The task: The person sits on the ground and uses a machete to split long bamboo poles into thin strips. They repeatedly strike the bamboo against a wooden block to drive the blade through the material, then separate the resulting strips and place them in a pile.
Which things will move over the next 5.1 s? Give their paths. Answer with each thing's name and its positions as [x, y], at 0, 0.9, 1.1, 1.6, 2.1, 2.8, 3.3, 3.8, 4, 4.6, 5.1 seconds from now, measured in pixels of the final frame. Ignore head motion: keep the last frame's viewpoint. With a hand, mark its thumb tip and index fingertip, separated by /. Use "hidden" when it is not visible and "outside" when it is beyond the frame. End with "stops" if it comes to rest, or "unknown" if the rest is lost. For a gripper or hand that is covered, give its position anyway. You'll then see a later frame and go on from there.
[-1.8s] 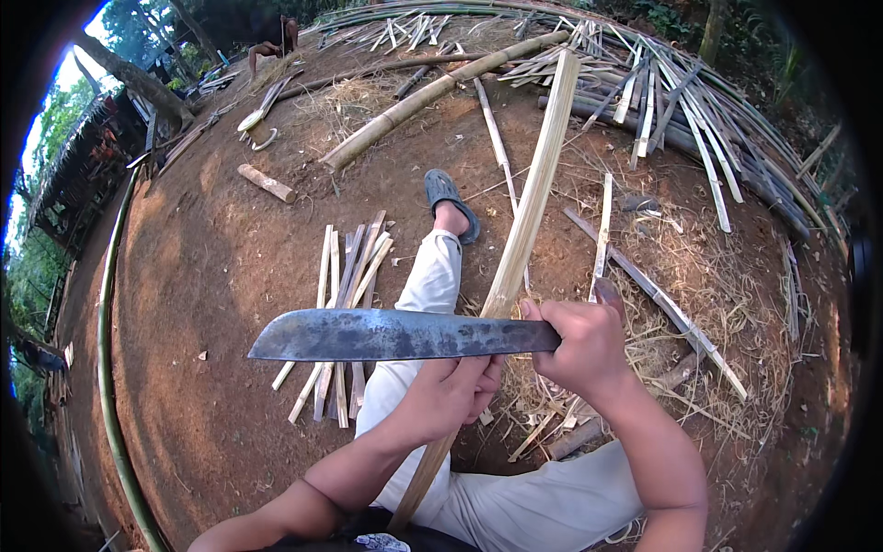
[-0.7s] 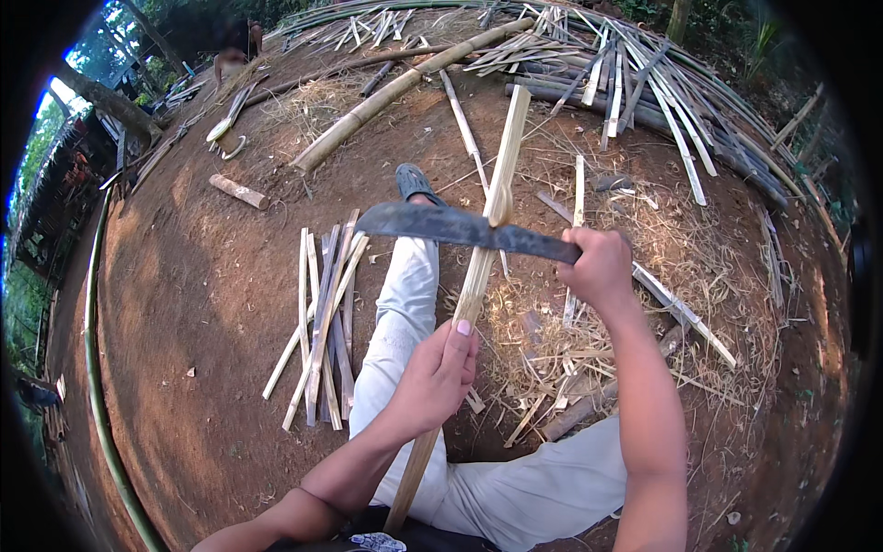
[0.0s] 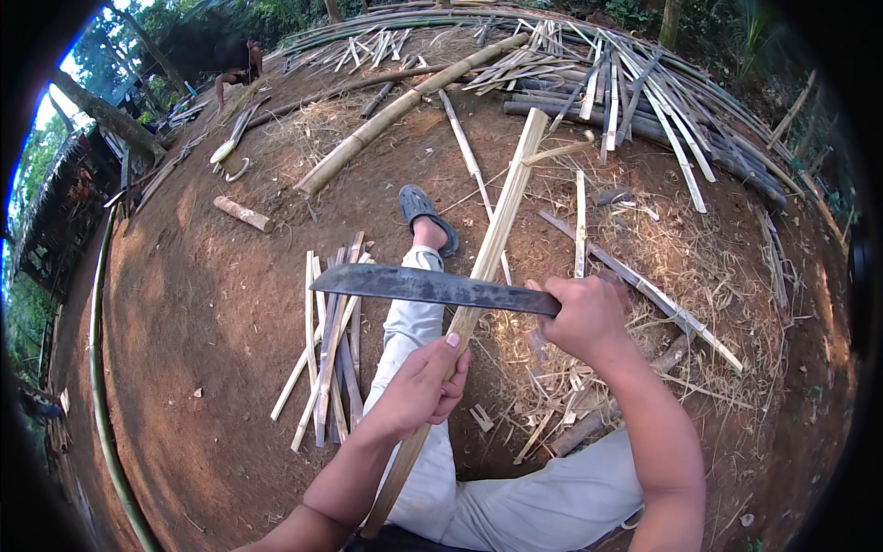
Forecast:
machete: [462, 291] [660, 190] [586, 194] [622, 261] [652, 290] [650, 299] [606, 354] [611, 355] [609, 358] [613, 367] [603, 362]
bamboo strip with dark back: [468, 312] [492, 300] [457, 285] [315, 356] [313, 375] [318, 351] [312, 348] [272, 346] [262, 343] [282, 364] [284, 368]
tan bamboo strip: hidden hidden hidden hidden [334, 321] [334, 321] [329, 334] [284, 332] [271, 325] [286, 338] [295, 351]
pair of pale bamboo strips: hidden hidden hidden hidden [310, 327] [310, 327] [308, 344] [320, 349] stops
left hand: [451, 334]/[461, 369] [451, 342]/[476, 369] [424, 305]/[452, 323] [314, 329]/[317, 324] [307, 356]/[314, 350] [350, 394]/[312, 375] [333, 393]/[314, 391] [295, 399]/[277, 397] [281, 392]/[266, 392] [295, 393]/[294, 404] [306, 396]/[306, 401]
right hand: [544, 296]/[554, 306] [643, 240]/[644, 257] [611, 256]/[618, 269] [635, 283]/[644, 289] [676, 308]/[689, 308] [682, 326]/[700, 322] [651, 381]/[668, 371] [654, 381]/[669, 373] [650, 381]/[663, 373] [651, 385]/[667, 376] [642, 383]/[661, 370]

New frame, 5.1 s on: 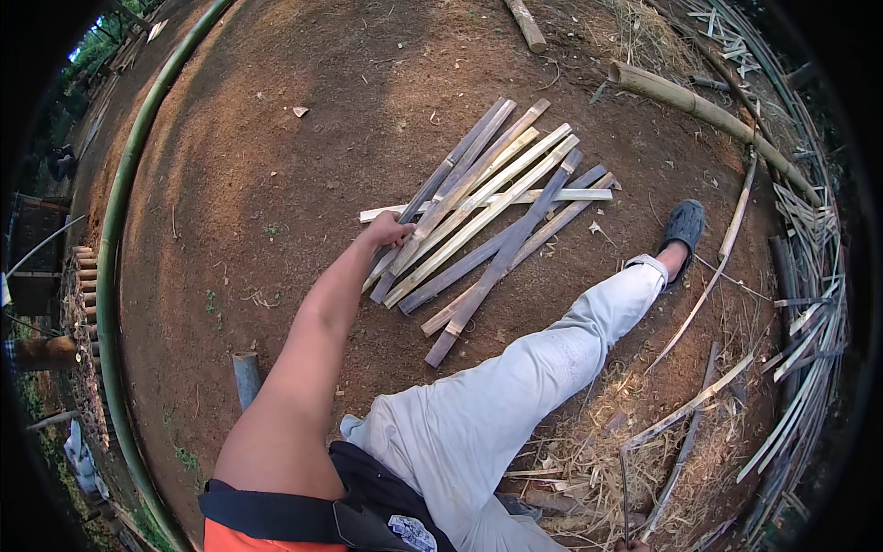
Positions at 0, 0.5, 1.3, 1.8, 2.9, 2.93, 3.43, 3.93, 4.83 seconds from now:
bamboo strip with dark back: [430, 188] [435, 203] [330, 212] stops
dark bamboo strip: [444, 193] [447, 204] [343, 213] stops
tan bamboo strip: [466, 186] [466, 186] [466, 186] [466, 186] [434, 188] [426, 181] [347, 196] [352, 205] [352, 205]
bamboo strip with dark back: [476, 186] [476, 186] [476, 186] [476, 186] [424, 204] [418, 204] [319, 209] [349, 252] [299, 204]
left hand: [418, 229]/[410, 229] [427, 235]/[419, 231] [336, 238]/[337, 245] [385, 248]/[373, 241] [401, 244]/[406, 258] [395, 244]/[401, 258] [331, 262]/[351, 273] [349, 286]/[362, 295] [310, 237]/[295, 235]
right hand: [620, 544]/[630, 547] [620, 550]/[631, 547] [629, 533]/[635, 523] [623, 540]/[632, 533] [623, 535]/[632, 524] [623, 535]/[631, 524] [628, 526]/[632, 523] [625, 531]/[631, 526] [621, 534]/[629, 526]

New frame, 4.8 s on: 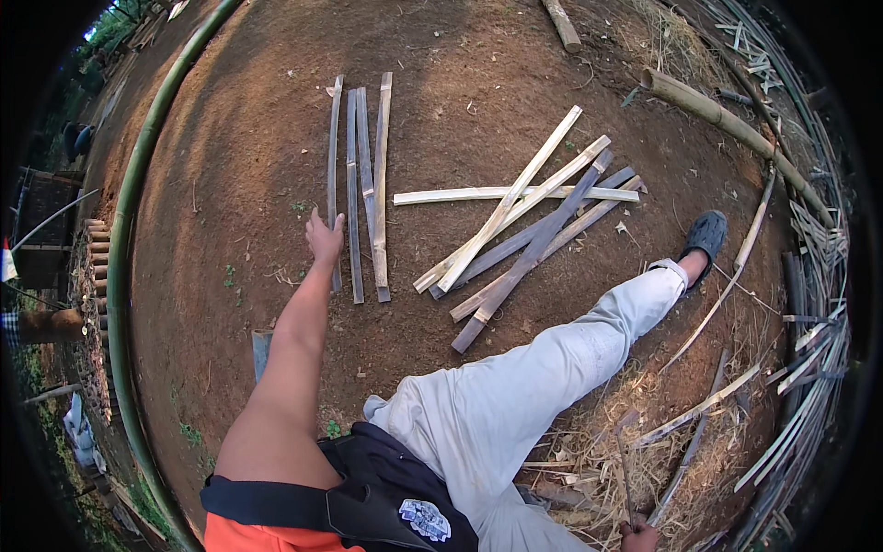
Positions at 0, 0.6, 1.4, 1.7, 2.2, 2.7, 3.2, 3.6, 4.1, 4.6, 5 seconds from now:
machete: [626, 483] [624, 475] [621, 465] [610, 521] outside outside outside outside outside outside outside
bamboo strip with dark back: [333, 182] [351, 185] stops
pair of pale bamboo strips: [510, 207] [512, 204] [411, 193] stops
brownish bamboo slat: [700, 408] [700, 408] [700, 408] [700, 408] [700, 408] [700, 408] [702, 404] [682, 436] [696, 409] [707, 423] [671, 445]
left hand: [340, 216]/[324, 214] [484, 252]/[475, 240] [469, 256]/[464, 247] [588, 394]/[586, 393] [641, 433]/[636, 423] [652, 424]/[646, 416] [664, 404]/[653, 403] [632, 418]/[618, 418] [598, 402]/[618, 387] [642, 438]/[662, 411] [595, 450]/[599, 442]
right hand: [627, 529]/[634, 522] [625, 526]/[636, 520] [623, 525]/[631, 524] outside outside outside outside outside outside outside outside

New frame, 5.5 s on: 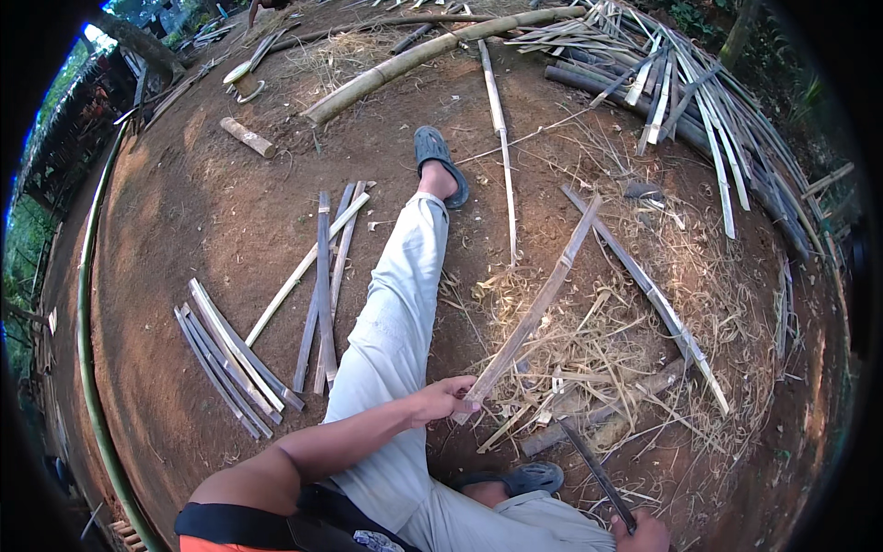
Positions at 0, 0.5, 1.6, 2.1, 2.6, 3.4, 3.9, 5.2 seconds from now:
machete: [604, 483] [601, 478] [565, 390] stops
brownish bamboo slat: [538, 306] [494, 160] [557, 259] [651, 370] [640, 342] hidden hidden hidden
grey-green bamboo slat: [636, 272] [636, 272] [636, 272] [636, 272] [636, 272] [636, 272] [636, 272] [615, 280]
left hand: [481, 409]/[491, 395] [505, 323]/[507, 293] [494, 375]/[490, 387] [497, 426]/[505, 412] [413, 338]/[410, 329] [418, 329]/[415, 324] [458, 364]/[462, 343] [468, 340]/[468, 334]
right hand: [617, 521]/[631, 522] [617, 521]/[630, 518] [573, 383]/[586, 368] [630, 373]/[624, 378] [644, 324]/[639, 329] [533, 230]/[540, 210] [361, 373]/[358, 357] [640, 328]/[639, 326]

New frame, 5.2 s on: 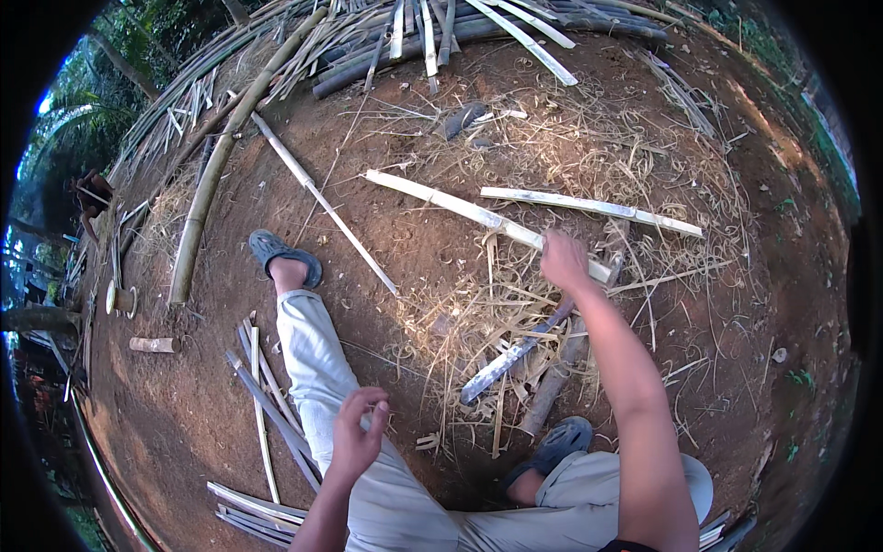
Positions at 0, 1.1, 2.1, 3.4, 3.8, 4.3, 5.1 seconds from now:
machete: [517, 352] [525, 353] [506, 371] [473, 367] [461, 373] [478, 364] [453, 369]
grey-green bamboo slat: [494, 222] [236, 405] [251, 350] [282, 325] [306, 299] [298, 311] [276, 344]
left hand: [382, 403]/[381, 397] [76, 430]/[111, 442] [176, 380]/[234, 389] [228, 365]/[301, 376] [263, 360]/[322, 364] [264, 374]/[321, 376] [250, 369]/[313, 385]
right hand: [547, 246]/[546, 244] [562, 338]/[555, 310] [502, 441]/[512, 428] [479, 434]/[485, 433] [470, 446]/[479, 438] [483, 422]/[492, 425] [468, 434]/[475, 430]

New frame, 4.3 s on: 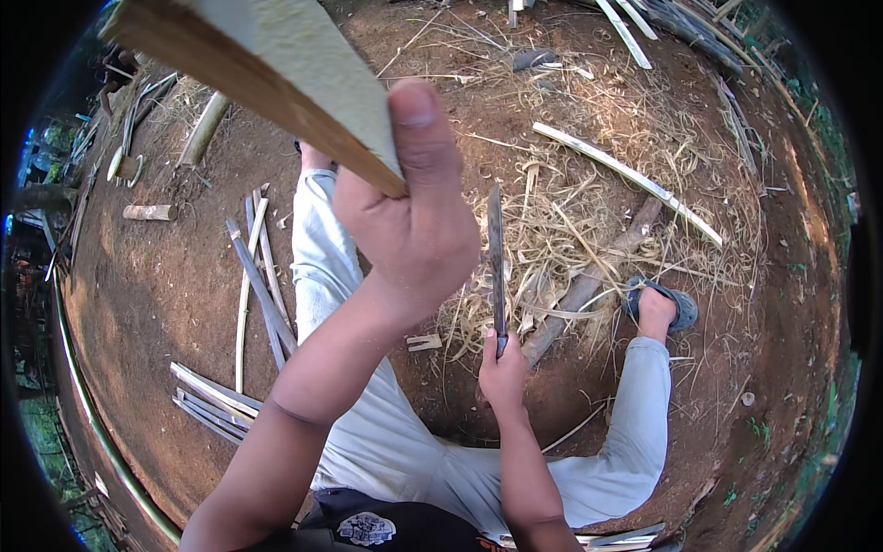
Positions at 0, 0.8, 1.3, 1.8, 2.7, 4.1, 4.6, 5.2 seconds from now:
machete: [498, 276] [478, 270] [479, 265] [481, 275] [491, 304] [481, 274] [488, 263] [483, 273]
grey-green bamboo slat: [366, 138] [371, 170] [379, 120] [381, 144] [451, 140] [345, 136] [379, 113] [328, 192]
left hand: [403, 101]/[423, 167] [379, 95]/[417, 169] [415, 71]/[453, 150] [432, 96]/[434, 176] [469, 117]/[474, 122] [381, 74]/[403, 143] [425, 65]/[439, 132] [277, 75]/[328, 144]

